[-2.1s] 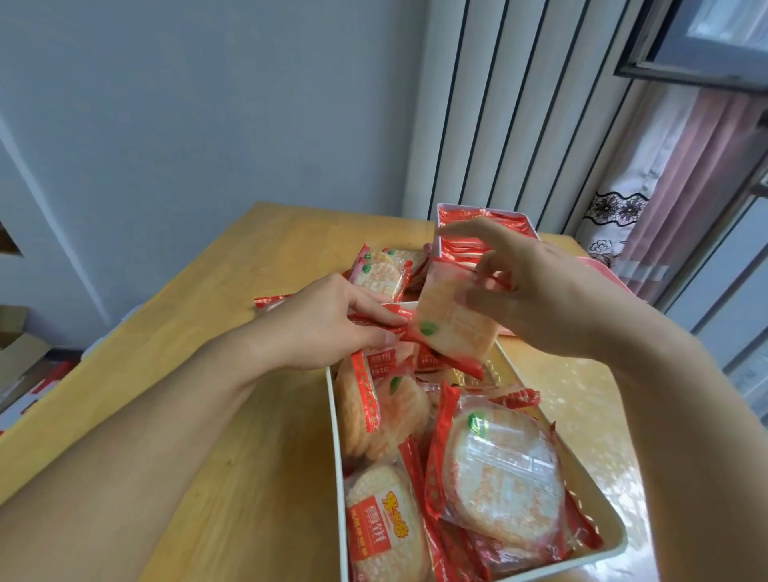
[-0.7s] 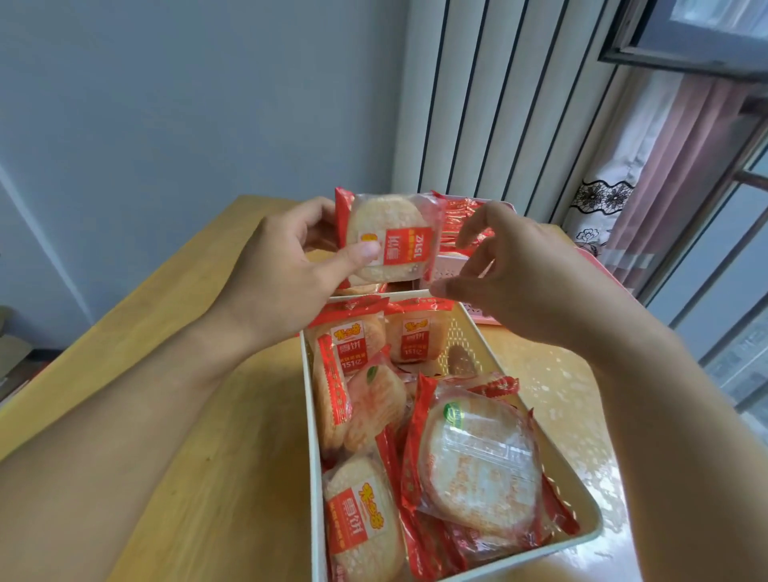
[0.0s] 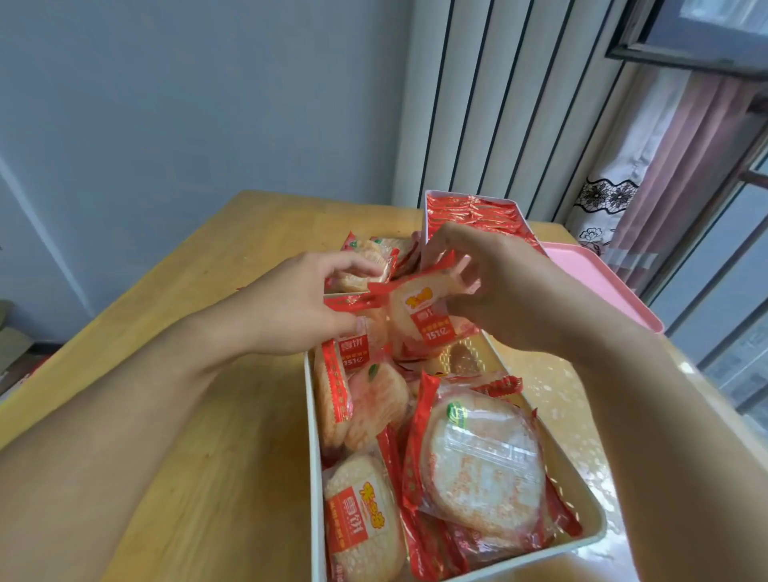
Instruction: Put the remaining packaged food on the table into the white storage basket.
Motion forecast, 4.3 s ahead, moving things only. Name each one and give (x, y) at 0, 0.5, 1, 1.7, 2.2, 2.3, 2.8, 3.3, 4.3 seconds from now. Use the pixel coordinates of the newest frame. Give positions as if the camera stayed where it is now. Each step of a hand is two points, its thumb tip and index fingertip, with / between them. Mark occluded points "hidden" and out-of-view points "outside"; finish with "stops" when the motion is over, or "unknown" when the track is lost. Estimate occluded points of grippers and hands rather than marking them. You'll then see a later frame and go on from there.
red-edged rice cracker packet: (425, 312) (411, 345) (409, 334) stops
red-edged rice cracker packet: (378, 400) (378, 400) (373, 417) (376, 356) (369, 278) (378, 268) (385, 267) (374, 268) (350, 349)
red-edged rice cracker packet: (332, 394) (332, 394) (332, 394) (332, 394) (332, 394) (332, 394) (332, 394) (332, 394) (414, 308)
left hand: (366, 323)/(391, 273) (360, 324)/(388, 290) (354, 331)/(384, 290) (378, 274)/(379, 281) (370, 238)/(381, 239) (365, 258)/(373, 226) (376, 237)/(366, 200) (402, 265)/(383, 215) (368, 329)/(379, 299)
right hand: (438, 308)/(425, 269) (404, 326)/(391, 319) (370, 389)/(392, 388) (399, 326)/(402, 316) (414, 328)/(413, 298) (428, 317)/(422, 281) (423, 269)/(426, 268) (410, 280)/(450, 266) (454, 352)/(434, 306)

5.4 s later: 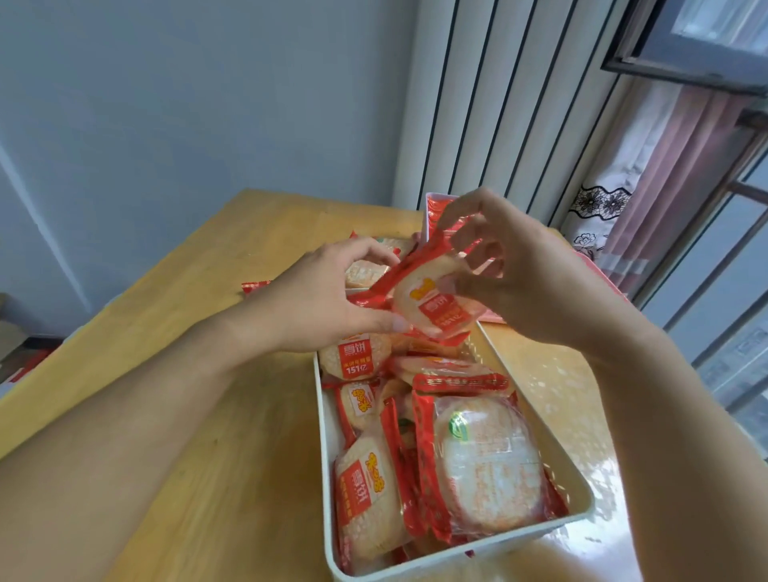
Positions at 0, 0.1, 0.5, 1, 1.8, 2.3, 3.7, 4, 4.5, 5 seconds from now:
red-edged rice cracker packet: (430, 294) (439, 285) (417, 322) (419, 340) (419, 340) hidden hidden hidden hidden hidden
red-edged rice cracker packet: (442, 368) (442, 368) (442, 368) (420, 375) (379, 297) (366, 288) (367, 331) (353, 326) (366, 270) (378, 280)
red-edged rice cracker packet: (358, 407) (358, 407) (358, 407) (358, 407) (358, 407) hidden (343, 369) (438, 260) (431, 349) (436, 358)
left hand: (412, 323)/(404, 269) (384, 330)/(397, 279) (369, 335)/(401, 288) (358, 341)/(399, 291) (387, 310)/(383, 289) (376, 310)/(375, 262) (374, 323)/(364, 286) (365, 341)/(377, 289) (370, 287)/(374, 208) (400, 294)/(366, 259)
right hand: (439, 284)/(444, 236) (455, 273)/(453, 213) (427, 323)/(442, 297) (434, 391)/(422, 361) (418, 308)/(422, 327) (334, 391)/(323, 382) (360, 314)/(350, 308) (476, 228)/(485, 231) (436, 337)/(427, 319) (406, 307)/(431, 277)

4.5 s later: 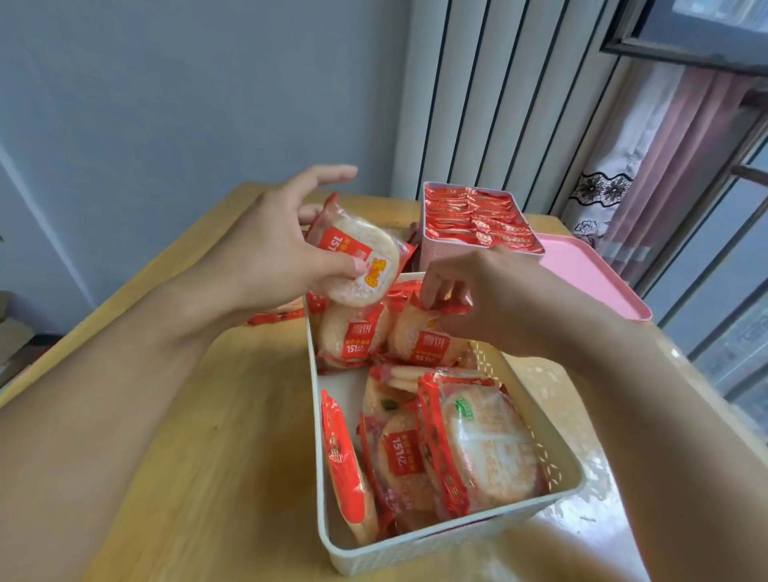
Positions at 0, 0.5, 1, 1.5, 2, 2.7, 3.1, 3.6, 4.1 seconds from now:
red-edged rice cracker packet: (358, 254) (369, 264) (365, 321) (360, 344) (354, 355) (358, 362) hidden hidden hidden
red-edged rice cracker packet: (426, 334) (429, 341) (429, 341) (428, 339) (433, 345) (442, 356) (442, 349) (428, 342) (428, 342)
red-edged rice cracker packet: (420, 378) (420, 378) (420, 378) (420, 378) (422, 356) (372, 278) (369, 349) (370, 372) (370, 362)
left hand: (364, 273)/(366, 194) (393, 279)/(359, 244) (358, 333)/(405, 249) (354, 357)/(384, 260) (373, 363)/(375, 258) (367, 262)/(370, 236) (376, 337)/(377, 307) (362, 370)/(383, 334) (362, 354)/(381, 316)
right hand: (431, 322)/(422, 305) (399, 292)/(425, 261) (403, 319)/(373, 271) (425, 326)/(414, 313) (423, 331)/(413, 328) (399, 335)/(386, 315) (454, 351)/(432, 332) (426, 393)/(416, 394) (416, 384)/(425, 389)

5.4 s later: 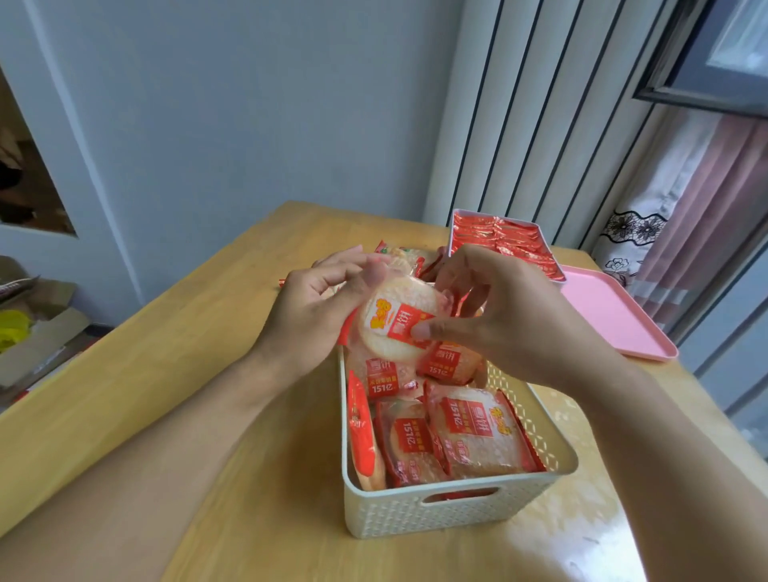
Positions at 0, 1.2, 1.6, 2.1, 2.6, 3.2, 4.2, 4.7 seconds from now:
red-edged rice cracker packet: (478, 432) (402, 371) (399, 370) (396, 382) (402, 379) (404, 368) (396, 369) (407, 372)
red-edged rice cracker packet: hidden (472, 439) (472, 439) (472, 439) (472, 439) (440, 430) stops
left hand: (384, 272)/(397, 289) (408, 348)/(408, 326) (379, 384)/(424, 308) (392, 392)/(395, 343) (415, 404)/(442, 322) (409, 403)/(428, 318) (394, 406)/(435, 309) (403, 402)/(437, 315)
right hand: (413, 333)/(439, 294) (436, 340)/(397, 314) (470, 358)/(446, 364) (442, 336)/(429, 312) (461, 386)/(444, 380) (433, 389)/(454, 387) (469, 380)/(460, 375) (466, 402)/(439, 390)

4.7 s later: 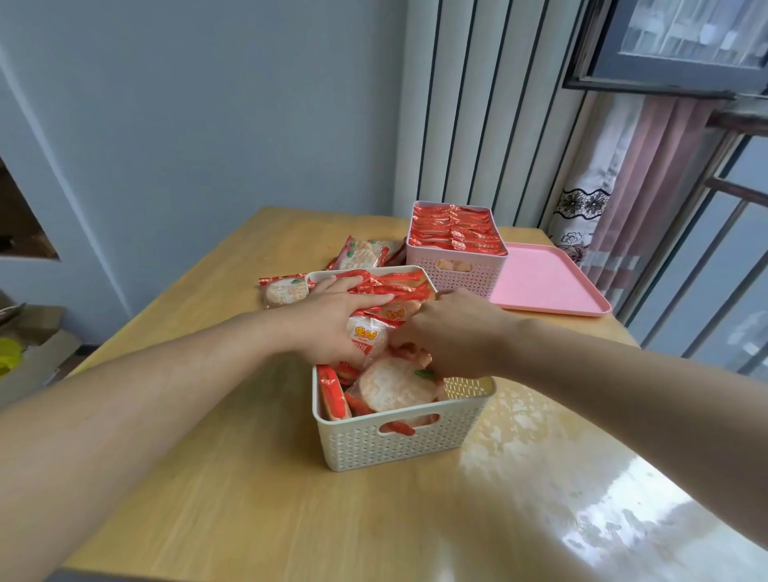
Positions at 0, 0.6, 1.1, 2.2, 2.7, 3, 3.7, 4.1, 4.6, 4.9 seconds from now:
red-edged rice cracker packet: (367, 338) (361, 352) hidden hidden hidden hidden hidden hidden hidden hidden
red-edged rice cracker packet: (397, 384) (398, 363) (378, 335) (352, 334) (349, 330) (356, 339) (363, 355) stops
red-edged rice cracker packet: (383, 392) (383, 392) (383, 392) (383, 392) (383, 392) (410, 359) (425, 287) (418, 304) (410, 342) (405, 340)
left hand: (368, 365)/(393, 292) (369, 322)/(383, 293) (388, 295)/(395, 311) (344, 352)/(367, 307) (353, 345)/(365, 301) (353, 363)/(369, 310) (386, 339)/(384, 289) (383, 342)/(371, 297) (374, 366)/(376, 282) (373, 364)/(384, 295)
right hand: (418, 358)/(396, 352) (422, 342)/(405, 332) (386, 313)/(387, 303) (400, 344)/(405, 352) (410, 350)/(388, 340) (426, 324)/(401, 309) (433, 277)/(415, 236) (423, 295)/(417, 270) (415, 333)/(409, 309) (399, 401)/(410, 377)

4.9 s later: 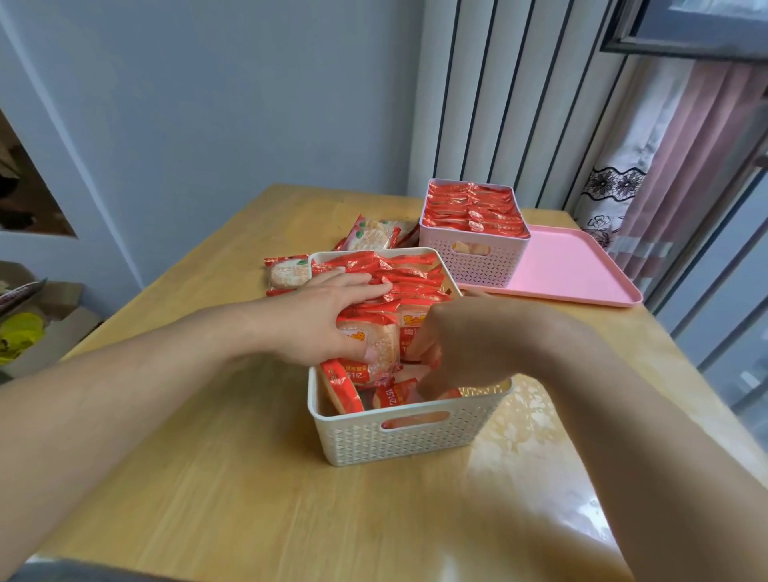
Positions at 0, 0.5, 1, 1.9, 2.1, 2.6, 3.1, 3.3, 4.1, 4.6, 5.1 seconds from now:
red-edged rice cracker packet: (340, 388) (340, 388) (340, 388) (340, 388) (340, 388) (340, 388) (340, 388) (340, 388) (365, 389) (366, 388) (362, 381)
red-edged rice cracker packet: (370, 347) (364, 349) (369, 357) (377, 362) (377, 362) (364, 354) (364, 354) (364, 354) (364, 354) hidden hidden
red-edged rice cracker packet: (406, 389) (424, 358) (419, 342) (424, 341) (424, 341) (424, 341) (424, 341) (424, 341) hidden hidden hidden
red-edged rice cracker packet: hidden hidden (426, 388) (417, 387) (420, 382) (425, 305) (422, 292) (423, 261) (423, 344) (432, 356) (429, 369)
left hand: (379, 354)/(393, 279) (372, 352)/(391, 280) (377, 371)/(392, 281) (386, 327)/(404, 268) (388, 331)/(405, 269) (404, 273)/(403, 278) (404, 271)/(398, 258) (400, 253)/(394, 243) (387, 385)/(385, 284) (377, 382)/(383, 275) (352, 375)/(361, 274)
right hand: (405, 395)/(419, 368) (425, 358)/(399, 314) (424, 330)/(413, 309) (440, 379)/(428, 368) (443, 371)/(426, 365) (434, 277)/(422, 270) (474, 249)/(432, 245) (438, 261)/(447, 228) (428, 339)/(412, 307) (417, 316)/(404, 300) (400, 364)/(388, 336)

